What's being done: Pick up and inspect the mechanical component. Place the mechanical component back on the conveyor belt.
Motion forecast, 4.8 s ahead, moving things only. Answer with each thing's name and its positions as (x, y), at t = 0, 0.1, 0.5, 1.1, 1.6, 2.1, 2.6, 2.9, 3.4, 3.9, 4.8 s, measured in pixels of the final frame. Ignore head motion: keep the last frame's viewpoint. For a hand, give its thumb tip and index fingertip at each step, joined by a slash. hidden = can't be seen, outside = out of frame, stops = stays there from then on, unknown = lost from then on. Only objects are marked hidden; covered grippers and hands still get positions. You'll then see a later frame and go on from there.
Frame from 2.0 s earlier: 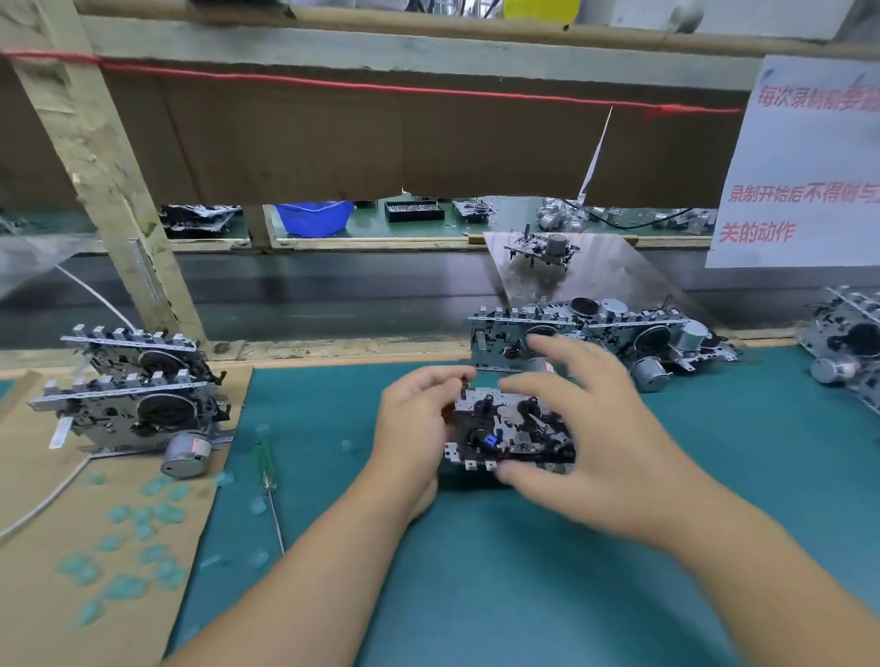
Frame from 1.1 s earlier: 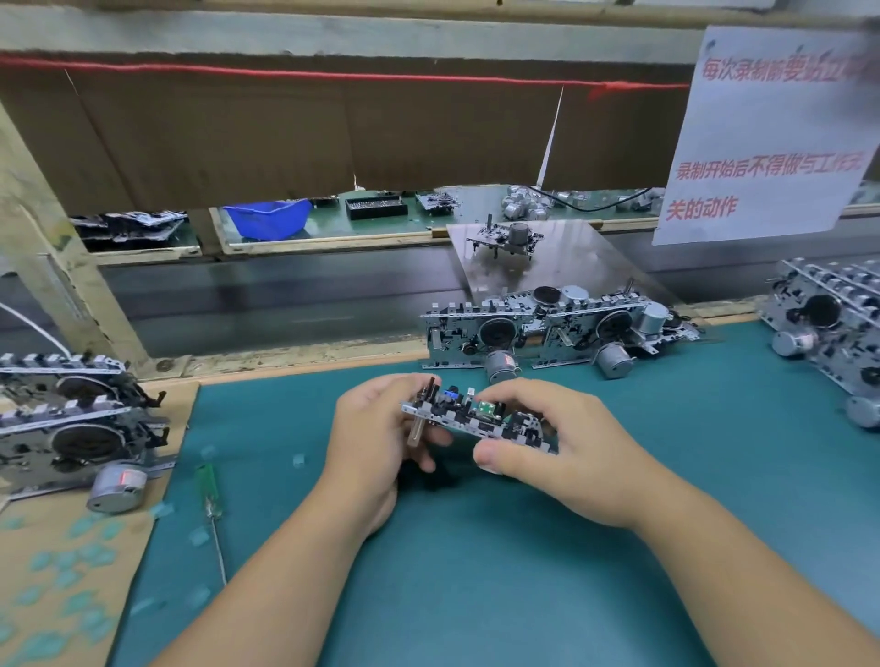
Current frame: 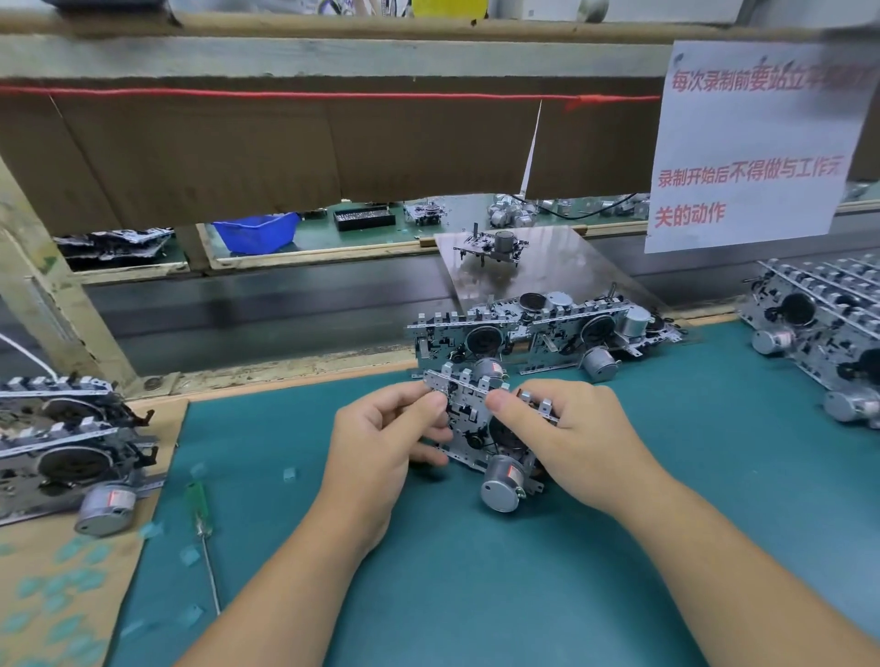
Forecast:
cassette mechanism with motor: (488, 433) (493, 432) (519, 430) outside outside outside hidden hidden hidden hidden hidden
cassette mechanism with motor: (645, 329) (645, 329) (645, 329) (645, 329) (645, 329) (645, 329) (645, 329) (635, 326) (546, 437) (479, 481) (494, 454)
left hand: (449, 402)/(440, 396) (454, 404)/(441, 393) (461, 419)/(474, 395) (814, 518)/(780, 471) (871, 475)/(829, 468) (862, 470)/(830, 465) (656, 431)/(649, 453) (441, 396)/(444, 447) (442, 403)/(451, 384) (454, 402)/(454, 398) (454, 390)/(443, 383)
right hand: (496, 397)/(545, 435) (497, 395)/(549, 432) (513, 439)/(518, 388) outside outside outside (783, 339)/(765, 296) (634, 344)/(622, 306) (570, 381)/(546, 379) (423, 585)/(450, 394) (480, 542)/(491, 370)

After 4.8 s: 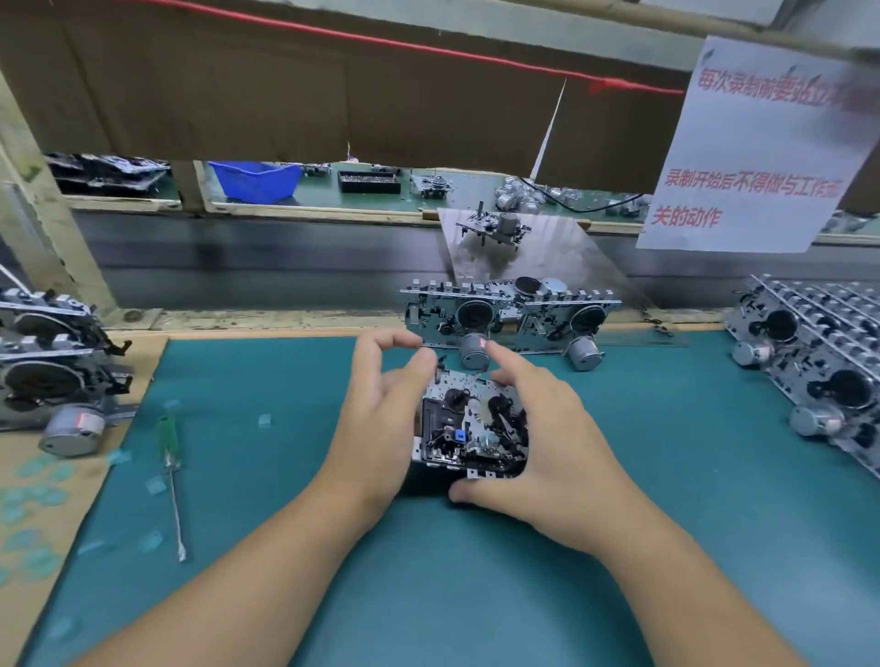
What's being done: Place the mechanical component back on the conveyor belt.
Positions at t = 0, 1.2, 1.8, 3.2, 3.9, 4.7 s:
left hand: (440, 354)/(430, 347) (464, 372)/(485, 432) (467, 379)/(459, 322) (428, 370)/(448, 349) (450, 359)/(443, 371) (443, 365)/(451, 354)
right hand: (446, 504)/(479, 341) (454, 483)/(469, 348) (456, 477)/(466, 354) (477, 509)/(508, 334) (422, 513)/(466, 334) (451, 489)/(487, 325)

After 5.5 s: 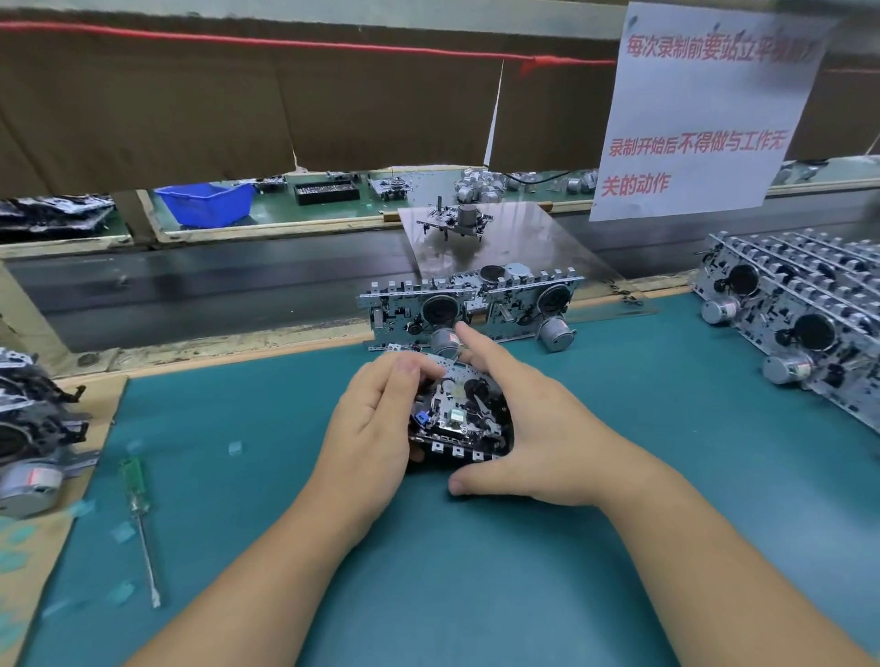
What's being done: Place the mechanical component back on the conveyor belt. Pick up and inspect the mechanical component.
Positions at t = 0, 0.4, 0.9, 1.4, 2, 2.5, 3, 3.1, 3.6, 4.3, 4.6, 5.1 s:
cassette mechanism with motor: (459, 408) (459, 410) (459, 412) (465, 419) (467, 419) (479, 424) (490, 429) (558, 454) outside outside outside outside
left hand: (408, 358)/(444, 376) (404, 358)/(449, 353) (400, 354)/(444, 347) (418, 368)/(456, 374) (430, 377)/(464, 382) unknown
right hand: (448, 490)/(456, 321) (458, 492)/(455, 337) (472, 484)/(478, 384) (465, 434)/(487, 442) (469, 411)/(487, 459) (107, 536)/(121, 526) (524, 509)/(548, 408) (578, 553)/(601, 425) outside outside outside outside

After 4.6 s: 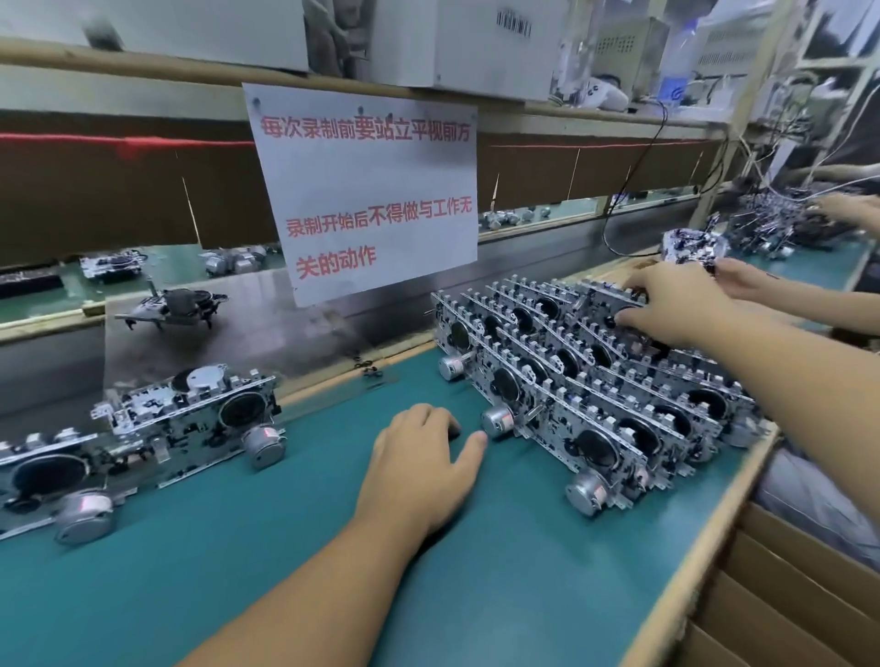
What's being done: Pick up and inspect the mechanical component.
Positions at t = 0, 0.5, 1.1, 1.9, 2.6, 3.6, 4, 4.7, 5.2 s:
cassette mechanism with motor: (217, 425) (217, 425) (217, 425) (202, 434) (83, 538) outside outside outside outside
left hand: (479, 429)/(458, 436) (476, 431)/(458, 434) (473, 431)/(458, 429) outside outside outside outside outside outside
right hand: (614, 316)/(628, 290) (622, 310)/(641, 283) (603, 320)/(617, 313) (220, 433)/(202, 392) (99, 558)/(64, 524) outside outside outside outside/(8, 528)

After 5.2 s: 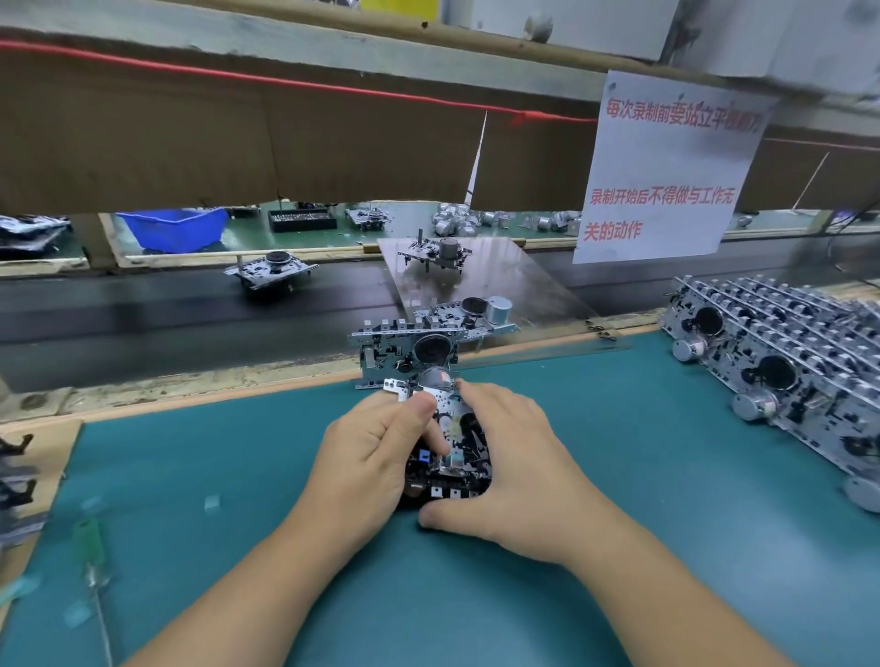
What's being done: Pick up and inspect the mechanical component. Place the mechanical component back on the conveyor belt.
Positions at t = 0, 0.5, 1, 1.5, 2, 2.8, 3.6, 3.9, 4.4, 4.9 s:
cassette mechanism with motor: (443, 447) (444, 442) (445, 443) (448, 446) (451, 446) (448, 443) (445, 448) (427, 462) (428, 461) (443, 447)
left hand: (419, 390)/(444, 445) (419, 391)/(453, 429) (419, 392)/(455, 422) (416, 389)/(442, 428) (405, 383)/(420, 403) (401, 379)/(431, 389) (413, 384)/(406, 406) (403, 378)/(405, 404) (411, 386)/(402, 407) (405, 374)/(405, 391)
right hand: (417, 523)/(447, 371) (409, 516)/(444, 386) (410, 505)/(441, 398) (430, 522)/(445, 378) (454, 520)/(461, 361) (475, 500)/(462, 376) (472, 492)/(480, 432) (374, 551)/(400, 363) (381, 544)/(406, 394) (429, 529)/(455, 348)

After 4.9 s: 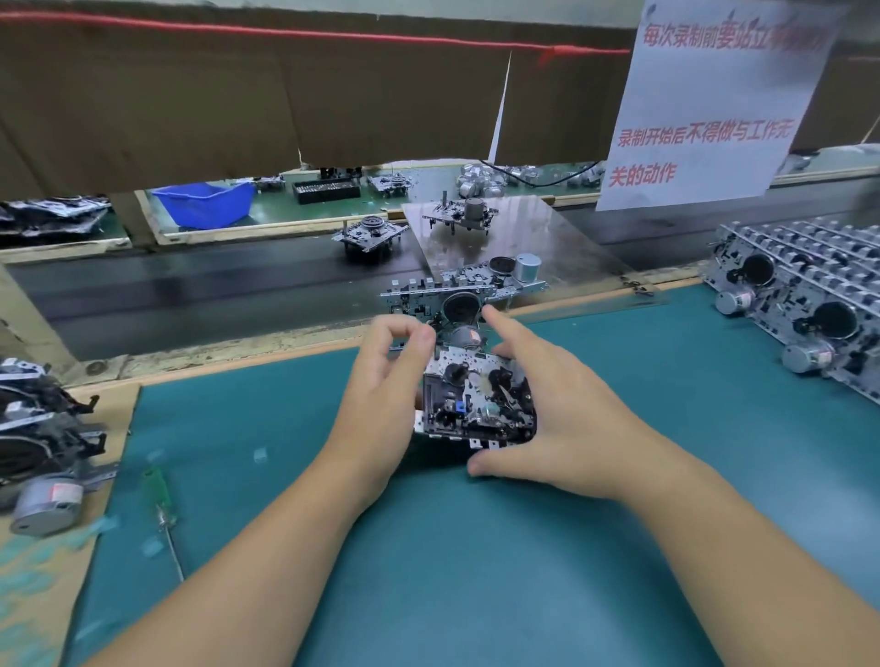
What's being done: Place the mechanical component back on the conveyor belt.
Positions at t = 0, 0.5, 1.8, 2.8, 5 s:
left hand: (435, 329)/(435, 346) (463, 348)/(483, 394) (426, 337)/(440, 315) (440, 345)/(485, 356) (413, 344)/(470, 359)
right hand: (464, 476)/(484, 301) (460, 469)/(482, 314) (488, 478)/(489, 307) (512, 441)/(507, 389) (426, 415)/(453, 327)

